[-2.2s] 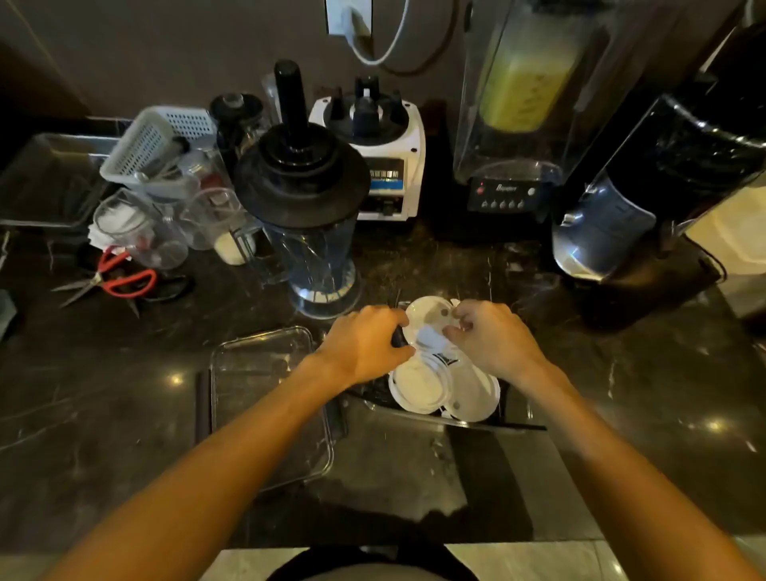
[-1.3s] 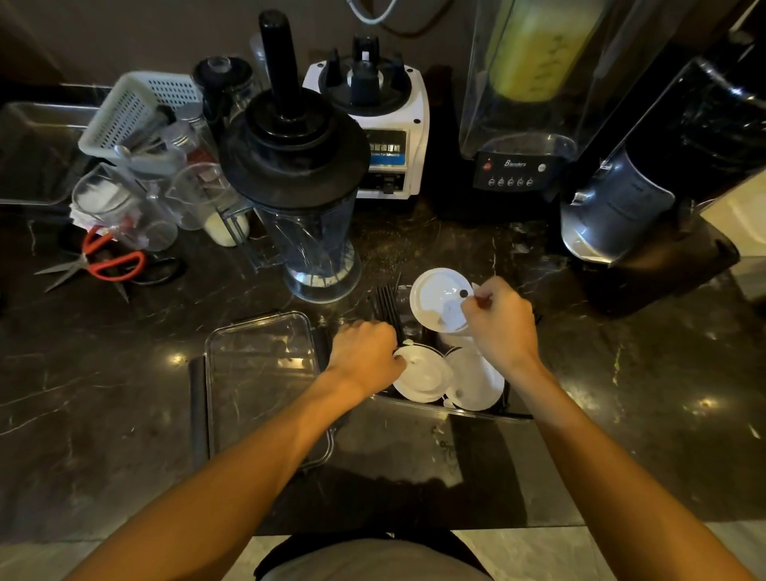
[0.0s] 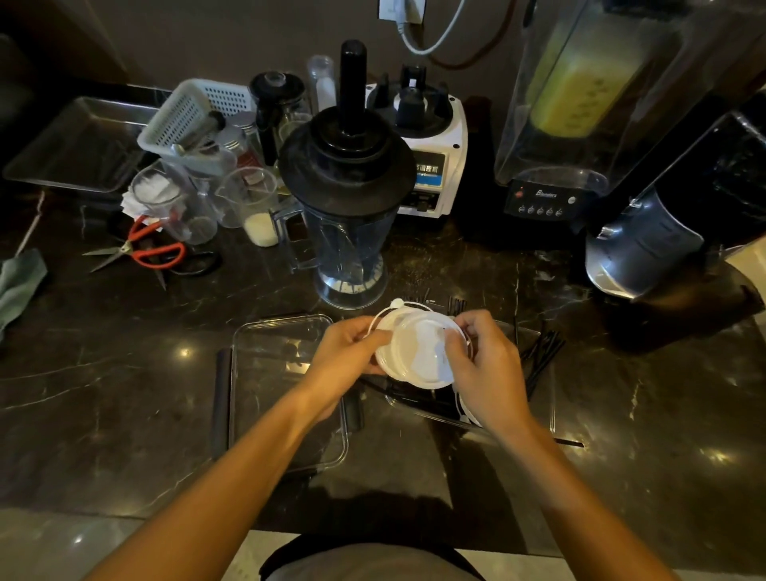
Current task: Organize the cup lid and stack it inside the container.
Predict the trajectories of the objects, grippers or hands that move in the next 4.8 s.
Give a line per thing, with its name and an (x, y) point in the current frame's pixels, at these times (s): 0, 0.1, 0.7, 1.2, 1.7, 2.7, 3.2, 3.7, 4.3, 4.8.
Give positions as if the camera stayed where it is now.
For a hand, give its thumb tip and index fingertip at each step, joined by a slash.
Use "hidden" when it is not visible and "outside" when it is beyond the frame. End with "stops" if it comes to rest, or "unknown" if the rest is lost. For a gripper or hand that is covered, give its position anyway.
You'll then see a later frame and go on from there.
white cup lid: (429, 350) (420, 351) (359, 351) (293, 339) (234, 340) (241, 375) (249, 363) (197, 371) stops
white cup lid: (395, 341) (388, 343) (354, 352) (282, 356) (182, 385) (175, 377) (193, 365) (227, 350) (246, 341) (237, 345)
white cup lid: hidden hidden hidden hidden hidden hidden hidden (239, 338) (252, 339) (254, 340)
left hand: (391, 333)/(399, 324) (380, 327)/(394, 323) (334, 312)/(372, 315) (280, 317)/(298, 296) (192, 353)/(211, 350) (183, 346)/(207, 348) (200, 334)/(228, 338) (221, 315)/(256, 324) (234, 343)/(251, 339) (237, 349)/(260, 346)
right hand: (450, 333)/(451, 326) (439, 333)/(440, 328) (388, 327)/(394, 319) (321, 314)/(325, 320) (285, 326)/(290, 320) (285, 393)/(263, 353) (251, 380)/(306, 347) (244, 346)/(247, 341) (283, 335)/(281, 330) (240, 384)/(278, 326)

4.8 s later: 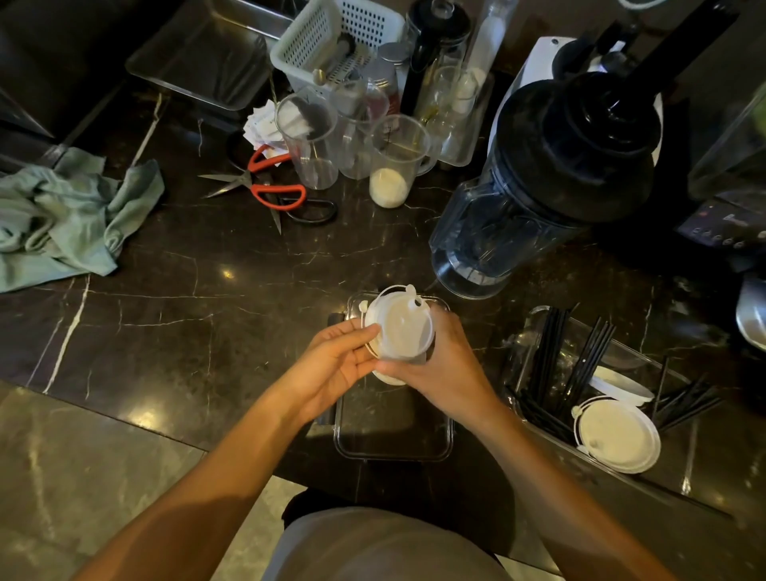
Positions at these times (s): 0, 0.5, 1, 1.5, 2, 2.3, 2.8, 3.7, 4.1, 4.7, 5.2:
white cup lid: (383, 326) (342, 315) (341, 327) (345, 326) (394, 334) (397, 353) (397, 351) (398, 353) (391, 352) stops
white cup lid: (401, 325) (417, 339) (394, 351) (394, 354) (395, 372) hidden hidden hidden hidden hidden hidden
white cup lid: (618, 435) (618, 435) (618, 435) (618, 435) (618, 435) (618, 435) (618, 435) (618, 435) (618, 435) (619, 435) (630, 421)
left hand: (378, 328)/(389, 325) (316, 308)/(329, 303) (318, 318)/(331, 313) (325, 318)/(339, 313) (371, 333)/(380, 325) (372, 351)/(370, 341) (377, 344)/(375, 335) (383, 336)/(375, 335) (511, 335)/(512, 326) (626, 430)/(623, 401) (600, 438)/(618, 412)
right hand: (377, 367)/(413, 309) (400, 372)/(436, 318) (390, 378)/(407, 317) (389, 386)/(406, 320) (419, 336)/(416, 330) (422, 349)/(427, 341) (423, 344)/(424, 341) (424, 355)/(429, 330) (550, 363)/(542, 355) (650, 435)/(654, 431) (669, 429)/(665, 419)

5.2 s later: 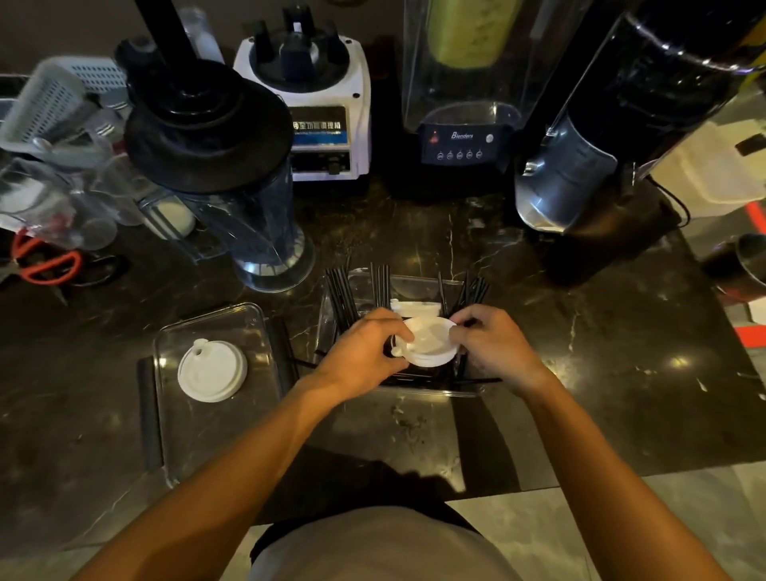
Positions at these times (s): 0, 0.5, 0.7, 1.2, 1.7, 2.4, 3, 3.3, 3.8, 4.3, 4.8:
white cup lid: (427, 340) (370, 306) (353, 302) (318, 303) (248, 328) (137, 365) (148, 394) (170, 392) (161, 392) (173, 362) (189, 365)
white cup lid: (416, 309) (411, 311) (398, 309) (391, 279) (283, 306) (162, 346) (205, 369) (207, 369) (208, 371) (183, 397) hidden
left hand: (403, 366)/(412, 337) (363, 322)/(359, 312) (346, 313)/(343, 299) (303, 294)/(309, 286) (216, 313)/(243, 302) (88, 344)/(140, 334) (135, 378)/(150, 370) (164, 374)/(171, 364) (158, 369)/(161, 358) (133, 351)/(172, 345) (143, 350)/(176, 349)
right hand: (453, 333)/(449, 326) (421, 327)/(413, 299) (411, 322)/(410, 309) (414, 274)/(409, 266) (296, 302)/(299, 308) (187, 338)/(191, 334) (219, 362)/(231, 361) (220, 364)/(232, 373) (226, 364)/(241, 386) (174, 352)/(189, 342) (169, 416)/(189, 331)

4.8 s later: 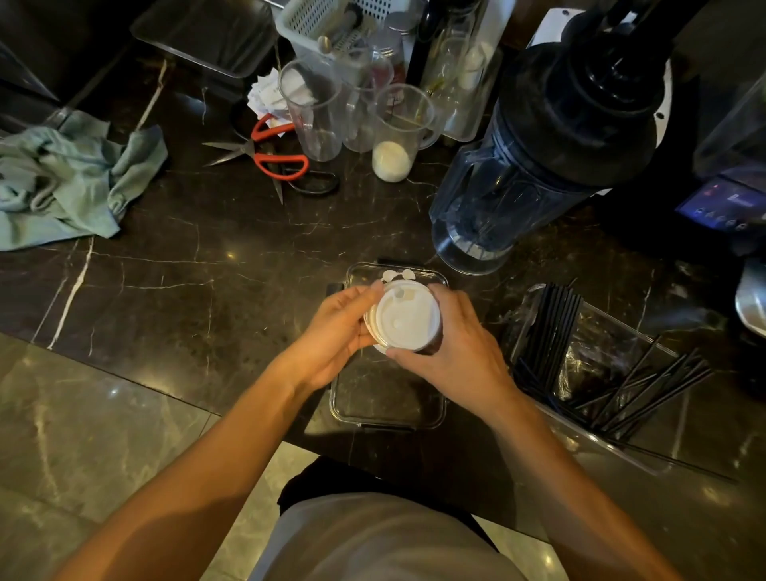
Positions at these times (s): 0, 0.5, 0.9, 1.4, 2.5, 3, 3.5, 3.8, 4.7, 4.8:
white cup lid: (405, 316) (440, 303) (424, 315) (407, 322) (397, 326) (397, 323) (400, 324) (400, 317) stops
left hand: (379, 287)/(396, 296) (371, 306)/(377, 296) (373, 309)/(388, 296) (372, 316)/(386, 300) (379, 307)/(365, 296) (386, 307)/(370, 295) (385, 302)/(378, 299) (386, 295)/(379, 298) (539, 376)/(539, 334) (538, 386)/(554, 345)
right hand: (387, 360)/(422, 287) (427, 326)/(444, 299) (399, 350)/(436, 299) (382, 357)/(429, 304) (423, 317)/(422, 315) (424, 312)/(422, 310) (425, 309)/(422, 306) (426, 304)/(425, 310) (599, 363)/(598, 359) (629, 382)/(628, 375)

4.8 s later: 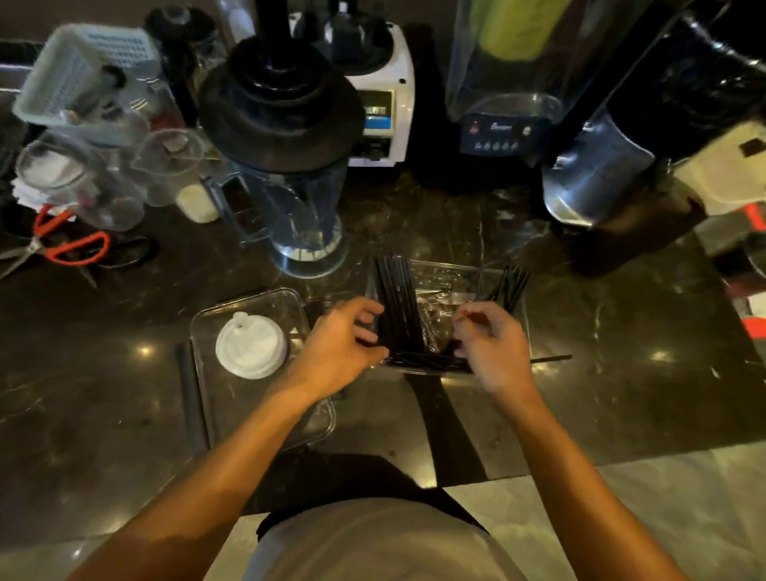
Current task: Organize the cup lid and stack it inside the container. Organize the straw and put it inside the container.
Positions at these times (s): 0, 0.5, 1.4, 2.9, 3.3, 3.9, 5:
bunch of black straws: (399, 304) (399, 296) (415, 292) (484, 274) (530, 269) (568, 282) (553, 261)
left hand: (386, 355)/(387, 312) (416, 319)/(399, 274) (412, 334)/(401, 300) (431, 322)/(429, 311) (465, 370)/(452, 315) (465, 351)/(459, 341) (440, 300)/(434, 307)
right hand: (457, 316)/(453, 310) (470, 326)/(475, 319) (408, 329)/(424, 289) (485, 248)/(472, 255) (535, 243)/(524, 252) (569, 256)/(555, 265) (564, 236)/(554, 242)

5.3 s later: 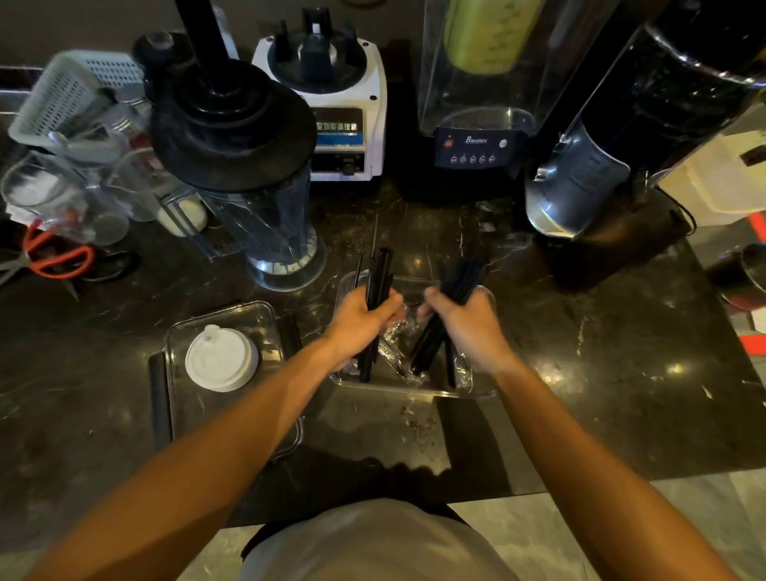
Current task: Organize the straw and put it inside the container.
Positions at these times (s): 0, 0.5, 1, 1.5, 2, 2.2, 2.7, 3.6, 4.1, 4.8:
bunch of black straws: (445, 315) (400, 318) (402, 321) (373, 310) (333, 340) (313, 365) (292, 356) (245, 328) (227, 323) (185, 376)
left hand: (398, 299)/(402, 305) (416, 325)/(409, 304) (427, 316)/(416, 302) (385, 280)/(378, 274) (333, 297)/(334, 289) (306, 321)/(310, 311) (282, 317)/(294, 310) (242, 290)/(247, 293) (237, 296)/(236, 291) (210, 351)/(215, 343)
right hand: (427, 296)/(421, 303) (396, 342)/(387, 318) (396, 359)/(386, 317) (395, 345)/(381, 319) (368, 314)/(364, 315) (346, 321)/(344, 326) (321, 325)/(313, 330) (336, 304)/(300, 316) (299, 312)/(271, 329) (223, 255)/(218, 270)

